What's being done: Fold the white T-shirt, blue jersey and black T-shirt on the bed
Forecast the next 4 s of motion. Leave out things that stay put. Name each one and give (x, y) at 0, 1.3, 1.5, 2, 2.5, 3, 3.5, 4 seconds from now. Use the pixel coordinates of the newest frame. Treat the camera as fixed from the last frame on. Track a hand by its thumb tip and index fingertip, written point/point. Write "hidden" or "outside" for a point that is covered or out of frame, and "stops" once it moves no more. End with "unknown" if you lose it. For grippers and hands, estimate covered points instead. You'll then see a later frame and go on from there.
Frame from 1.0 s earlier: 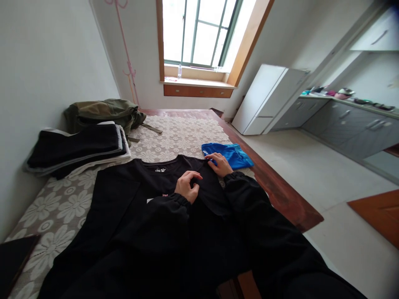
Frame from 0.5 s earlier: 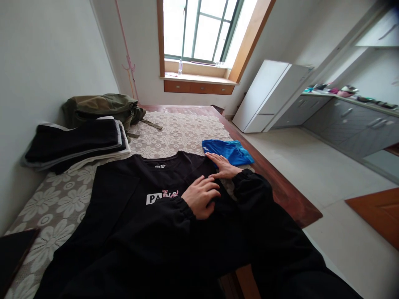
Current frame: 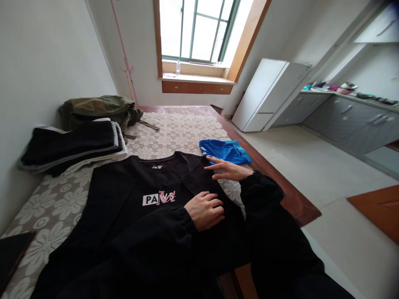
left hand: (224, 220)/(222, 214) (221, 221)/(228, 210) (221, 222)/(229, 210) (218, 213)/(226, 199) (218, 212)/(225, 194) (213, 207)/(222, 193) (220, 216)/(222, 197) (222, 216)/(220, 192)
right hand: (210, 180)/(203, 168) (240, 204)/(232, 204) (238, 207)/(230, 203) (236, 204)/(229, 198) (235, 204)/(230, 202) (231, 203)/(225, 200) (233, 186)/(229, 182) (227, 188)/(230, 170)

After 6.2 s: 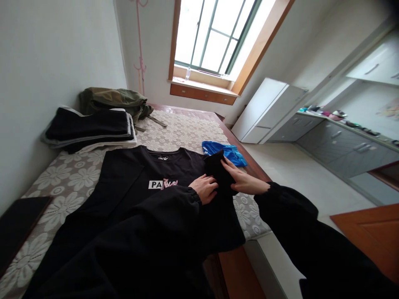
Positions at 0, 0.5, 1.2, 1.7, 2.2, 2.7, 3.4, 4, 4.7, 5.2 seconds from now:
left hand: (217, 195)/(219, 189) (219, 200)/(222, 190) (222, 206)/(226, 195) (225, 211)/(228, 197) (218, 200)/(225, 198) (209, 176)/(214, 173) (217, 165)/(215, 157) (207, 170)/(203, 159) (207, 163)/(212, 164) (213, 161)/(218, 161)
right hand: (234, 185)/(219, 160) (232, 185)/(215, 159) (230, 186)/(211, 164) (229, 184)/(216, 162) (224, 178)/(216, 162) (217, 196)/(218, 171) (214, 207)/(208, 183) (223, 196)/(218, 193) (220, 196)/(214, 195) (218, 200)/(212, 197)

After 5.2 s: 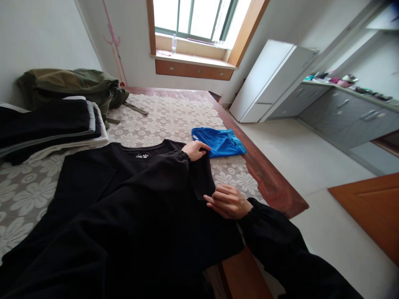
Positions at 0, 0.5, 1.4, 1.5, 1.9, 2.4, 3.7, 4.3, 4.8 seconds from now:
left hand: (203, 153)/(211, 151) (209, 148)/(209, 143) (194, 164)/(187, 153) (200, 171)/(184, 153) (224, 211)/(222, 199) (223, 210)/(221, 199) (228, 210)/(225, 193) (230, 200)/(227, 195) (229, 217)/(224, 200)
right hand: (209, 203)/(202, 200) (211, 203)/(208, 198) (202, 152)/(200, 152) (202, 151)/(201, 152) (203, 149)/(201, 149) (208, 149)/(206, 147) (214, 144)/(214, 145) (208, 149)/(207, 144) (199, 156)/(197, 155)

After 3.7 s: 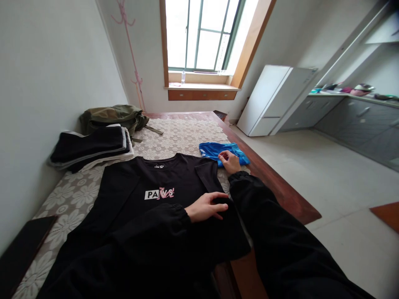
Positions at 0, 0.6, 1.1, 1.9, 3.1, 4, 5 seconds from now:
left hand: (232, 208)/(231, 197) (235, 202)/(234, 199) (234, 216)/(230, 203) (200, 175)/(198, 168) (224, 214)/(230, 202) (206, 224)/(215, 215) (73, 234)/(82, 224)
right hand: (220, 155)/(221, 156) (214, 159)/(213, 155) (207, 166)/(205, 165) (218, 158)/(218, 161) (212, 164)/(208, 157) (208, 168)/(200, 164) (133, 178)/(139, 177)

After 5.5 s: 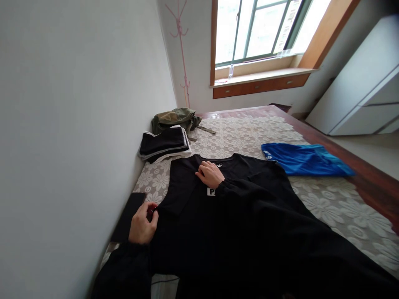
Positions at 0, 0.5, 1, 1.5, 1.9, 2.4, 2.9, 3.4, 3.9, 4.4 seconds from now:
black T-shirt with pink and white logo: (221, 212) (221, 213) (221, 214) (221, 216) (226, 221) (224, 218) (222, 214) (222, 212) stops
left hand: (156, 211)/(157, 208) (157, 210)/(159, 208) (157, 210)/(160, 204) (155, 210)/(157, 205) (157, 212)/(158, 209) (156, 211)/(158, 208) (178, 209)/(180, 198) (283, 164)/(275, 165) (284, 162)/(274, 163) (288, 163)/(284, 160)
right hand: (196, 173)/(200, 176) (197, 175)/(202, 179) (196, 176)/(199, 175) (350, 230)/(334, 221) (335, 234)/(331, 223) (333, 229)/(321, 225) (323, 210)/(319, 213) (317, 218)/(327, 228) (320, 219)/(327, 232) (330, 228)/(312, 212)

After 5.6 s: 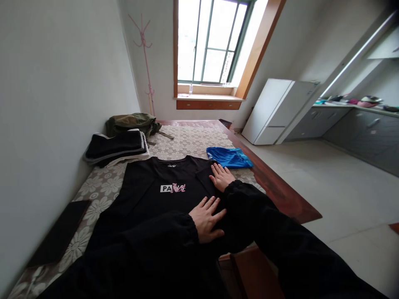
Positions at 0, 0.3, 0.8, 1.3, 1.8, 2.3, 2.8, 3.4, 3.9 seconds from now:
left hand: (225, 234)/(226, 208) (196, 255)/(199, 222) (139, 224)/(147, 214) (131, 165)/(129, 165) (128, 164)/(127, 164) (135, 162)/(133, 161) (148, 160)/(145, 160) (148, 159)/(150, 158) (157, 169)/(158, 160)
right hand: (210, 178)/(210, 168) (205, 188)/(208, 175) (206, 180)/(206, 177) (212, 161)/(214, 162) (213, 162)/(216, 163) (211, 162)/(213, 163) (197, 160)/(200, 159) (195, 158)/(196, 154) (191, 166)/(191, 157)

